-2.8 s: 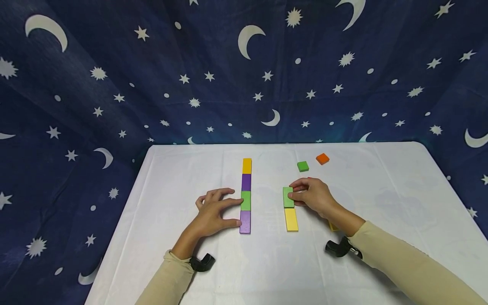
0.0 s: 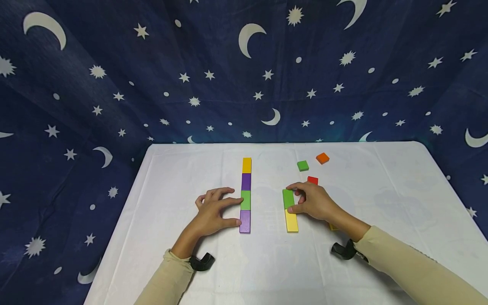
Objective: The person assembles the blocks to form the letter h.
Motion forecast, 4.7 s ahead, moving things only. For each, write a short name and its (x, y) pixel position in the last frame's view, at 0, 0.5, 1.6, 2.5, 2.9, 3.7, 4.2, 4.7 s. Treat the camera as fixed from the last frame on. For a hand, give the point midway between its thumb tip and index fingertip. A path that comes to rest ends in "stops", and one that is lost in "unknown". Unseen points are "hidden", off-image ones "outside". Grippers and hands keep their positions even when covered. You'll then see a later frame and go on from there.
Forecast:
yellow rectangular block: (332, 227) (332, 227) (332, 227) (334, 218) (334, 218) (322, 203) (307, 187) (293, 180)

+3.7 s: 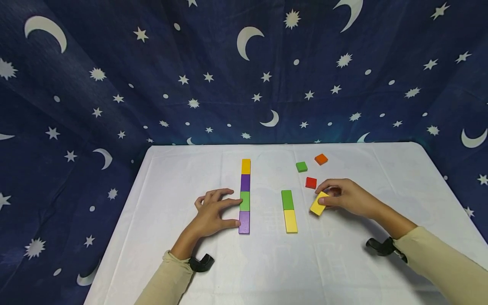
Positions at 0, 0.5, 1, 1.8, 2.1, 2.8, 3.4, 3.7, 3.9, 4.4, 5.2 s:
yellow rectangular block: (319, 203) (306, 187) (291, 181) (271, 175) (265, 172) (262, 174) stops
right hand: (319, 199) (307, 187) (292, 183) (274, 175) (270, 172) stops

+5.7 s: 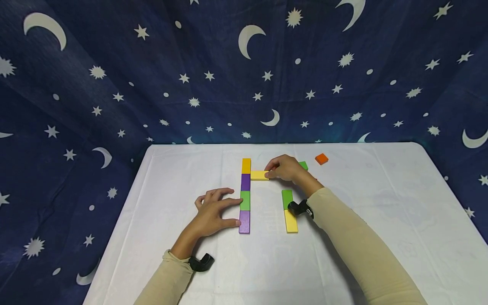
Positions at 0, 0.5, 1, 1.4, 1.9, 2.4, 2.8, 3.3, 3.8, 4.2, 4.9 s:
small green square block: (303, 165) (303, 165) (303, 165) (303, 165) (303, 165) (303, 165) (302, 167) (304, 167) (293, 167) (285, 171) (276, 174)
right hand: (267, 175) (267, 174) (267, 174) (267, 173) (283, 161) (303, 163) (303, 166) (303, 167) (294, 165) (286, 169) (278, 172)

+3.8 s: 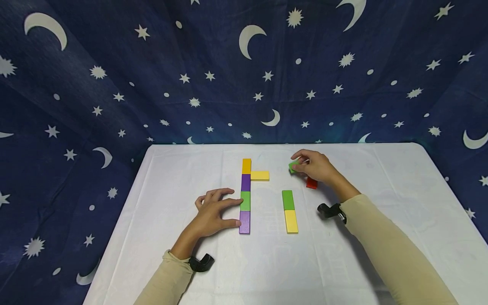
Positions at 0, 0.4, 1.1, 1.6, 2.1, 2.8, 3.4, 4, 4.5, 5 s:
small green square block: (294, 168) (285, 171) (277, 174) stops
right hand: (294, 165) (286, 169) (279, 173) (278, 173) (278, 174) (278, 175) (279, 175) (278, 176) (278, 175) (286, 167)

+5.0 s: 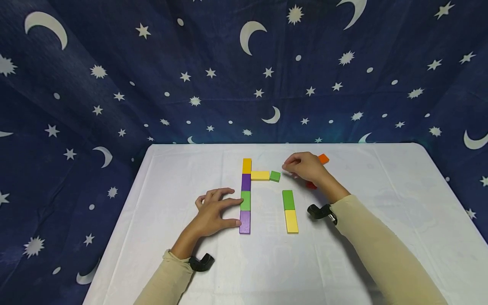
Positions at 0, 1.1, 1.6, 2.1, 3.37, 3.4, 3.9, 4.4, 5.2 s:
small red square block: (310, 186) (311, 183) (309, 182) (300, 180) (286, 178) (286, 178) (285, 178) (285, 178) hidden
right hand: (286, 167) (315, 183) (311, 181) (301, 177) (289, 176) stops

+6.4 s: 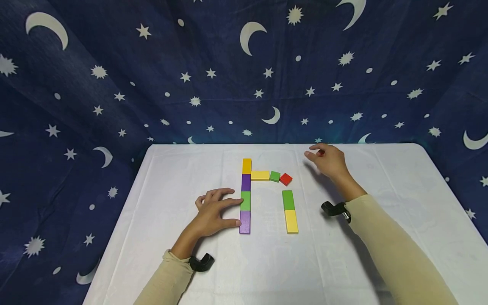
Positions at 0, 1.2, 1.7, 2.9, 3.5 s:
small orange square block: hidden (317, 161) (301, 167) (286, 187) (285, 191)
right hand: (310, 151) (317, 159) (302, 163) (292, 187) (291, 190)

